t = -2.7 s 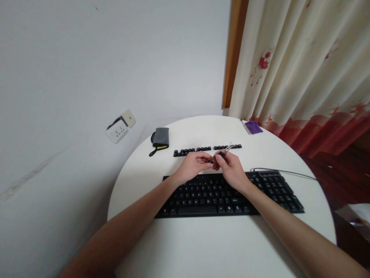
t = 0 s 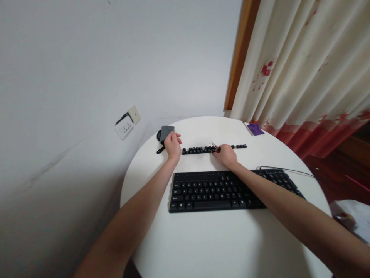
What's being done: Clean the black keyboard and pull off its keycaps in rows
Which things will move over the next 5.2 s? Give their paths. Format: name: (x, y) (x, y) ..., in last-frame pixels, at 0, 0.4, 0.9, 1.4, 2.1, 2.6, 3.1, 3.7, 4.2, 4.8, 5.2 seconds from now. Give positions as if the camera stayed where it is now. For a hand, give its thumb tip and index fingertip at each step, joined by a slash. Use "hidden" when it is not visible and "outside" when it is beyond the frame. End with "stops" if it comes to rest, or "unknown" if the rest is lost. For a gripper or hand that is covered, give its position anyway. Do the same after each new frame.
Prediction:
wire keycap puller with black handle: (217, 148) (217, 148) (229, 138) (236, 160) (225, 168) (228, 162) (234, 154) (235, 153) (235, 155) stops
black keycap: hidden hidden hidden hidden hidden (223, 177) (221, 161) (224, 163) (222, 156) (229, 158) (227, 161)
left hand: (173, 131)/(180, 137) (176, 131)/(182, 137) (178, 130)/(185, 137) (217, 154)/(218, 161) (218, 159)/(218, 166) (221, 165)/(220, 170) (222, 166)/(223, 162) (224, 166)/(227, 164) (225, 159)/(220, 155) (202, 135)/(206, 143) (179, 126)/(187, 136)
right hand: (215, 153)/(217, 154) (214, 153)/(216, 153) (225, 138)/(221, 143) (228, 162)/(227, 167) (220, 173)/(228, 180) (223, 157)/(224, 169) (228, 153)/(226, 161) (229, 151)/(227, 161) (229, 156)/(224, 156) (230, 160)/(229, 159) (230, 163)/(228, 162)

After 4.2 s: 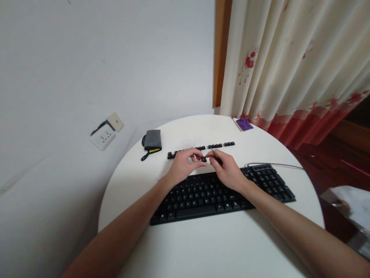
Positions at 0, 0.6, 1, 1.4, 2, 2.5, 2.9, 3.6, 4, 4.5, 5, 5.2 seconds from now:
wire keycap puller with black handle: (217, 158) (221, 156) (221, 157) (212, 151) (208, 149) (208, 148) (214, 140) (225, 159) (217, 168) (213, 166) (215, 174) (214, 165)
black keycap: (204, 159) (215, 159) (215, 162) (207, 157) (204, 152) stops
left hand: (208, 163)/(203, 158) (180, 139)/(187, 146) (156, 132)/(168, 141) (153, 132)/(166, 140) (155, 132)/(168, 141) (156, 132)/(169, 142) (157, 133)/(170, 142) (210, 183)/(208, 184) stops
right hand: (210, 159)/(206, 160) (216, 161)/(215, 160) (218, 163)/(217, 162) (209, 158)/(210, 156) (207, 155)/(209, 155) (206, 153)/(208, 153) (209, 146)/(209, 146) (219, 156)/(213, 157) (211, 168)/(211, 176) (208, 168)/(210, 177) (209, 181)/(212, 184) (208, 169)/(213, 178)

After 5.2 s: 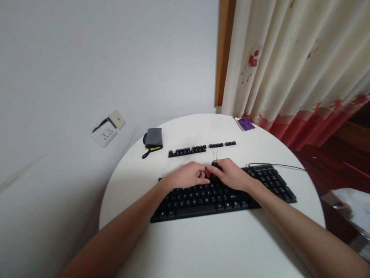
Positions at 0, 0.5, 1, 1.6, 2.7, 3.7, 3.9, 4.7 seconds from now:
wire keycap puller with black handle: (214, 164) (219, 157) (221, 154) (221, 155) (221, 157) (213, 147) stops
black keycap: hidden (211, 173) (210, 164) (212, 168) (211, 159) (210, 151) stops
left hand: (210, 183)/(208, 182) (213, 179)/(213, 173) (210, 168)/(212, 162) (213, 170)/(215, 168) (210, 161)/(207, 158) (182, 141)/(190, 151) stops
right hand: (209, 168)/(214, 177) (211, 158)/(214, 168) (214, 154)/(215, 163) (213, 155)/(216, 164) (213, 161)/(213, 160) (212, 154)/(214, 154) stops

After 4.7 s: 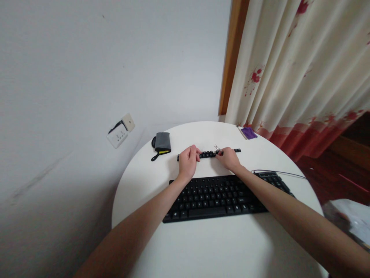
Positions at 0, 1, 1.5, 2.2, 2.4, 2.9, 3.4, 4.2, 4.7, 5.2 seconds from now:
wire keycap puller with black handle: (220, 152) (236, 160) (231, 171) (233, 160) (232, 161) (230, 162) (232, 161) (234, 159) (232, 165) (234, 158)
black keycap: hidden hidden hidden (228, 178) (222, 174) (220, 170) (220, 170) (219, 169) (218, 166) (224, 161)
left hand: (195, 145)/(201, 155) (204, 150)/(207, 160) (205, 151)/(207, 161) (218, 164)/(219, 168) (223, 179)/(224, 174) (219, 174)/(221, 169) (220, 172)/(224, 169) (222, 172)/(222, 169) (223, 170)/(219, 165) (210, 154)/(213, 160)
right hand: (218, 156)/(218, 157) (232, 162)/(232, 165) (226, 175)/(230, 181) (227, 160)/(227, 169) (227, 161)/(226, 169) (225, 163)/(224, 168) (226, 162)/(225, 168) (229, 159)/(225, 159) (224, 168)/(221, 167) (226, 163)/(226, 162)

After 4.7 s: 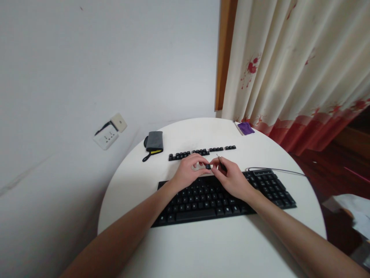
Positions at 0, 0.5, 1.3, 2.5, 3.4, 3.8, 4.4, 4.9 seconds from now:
wire keycap puller with black handle: (222, 165) (226, 157) (219, 152) (217, 149) (229, 164) (227, 172) (223, 163) (220, 161)
black keycap: (208, 166) (216, 160) (215, 156) (211, 153) stops
black keycap: hidden hidden hidden hidden hidden hidden (224, 182) (209, 170)
left hand: (212, 171)/(209, 165) (197, 154)/(202, 160) (188, 149)/(195, 159) (189, 150)/(196, 160) (192, 151)/(196, 161) (192, 151)/(197, 162) (197, 154)/(200, 165) (210, 174)/(210, 170)
right hand: (213, 168)/(211, 167) (217, 162)/(218, 161) (217, 158)/(218, 158) (214, 155)/(215, 155) (222, 168)/(222, 174) (219, 179)/(223, 183) (216, 164)/(221, 172) (212, 161)/(211, 167)

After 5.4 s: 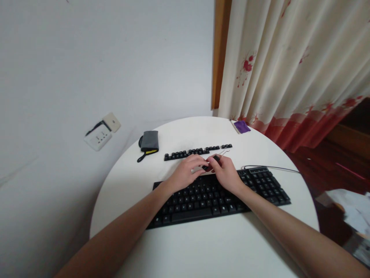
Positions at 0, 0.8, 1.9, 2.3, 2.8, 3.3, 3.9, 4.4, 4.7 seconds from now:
wire keycap puller with black handle: (216, 159) (213, 163) (221, 151) (217, 149) (216, 148) (216, 148) (233, 154) (228, 171) (225, 175)
black keycap: (206, 168) (203, 166) (215, 156) (213, 152) stops
left hand: (205, 170)/(209, 168) (208, 171)/(202, 166) (191, 153)/(196, 161) (191, 154)/(197, 163) (193, 154)/(198, 163) (193, 154)/(197, 164) (197, 158)/(200, 168) stops
right hand: (208, 158)/(207, 165) (208, 166)/(204, 167) (217, 158)/(219, 157) (216, 155)/(216, 154) (215, 153)/(216, 154) (216, 154)/(215, 154) (223, 156)/(222, 163) (227, 184)/(227, 179) (226, 182)/(225, 180)

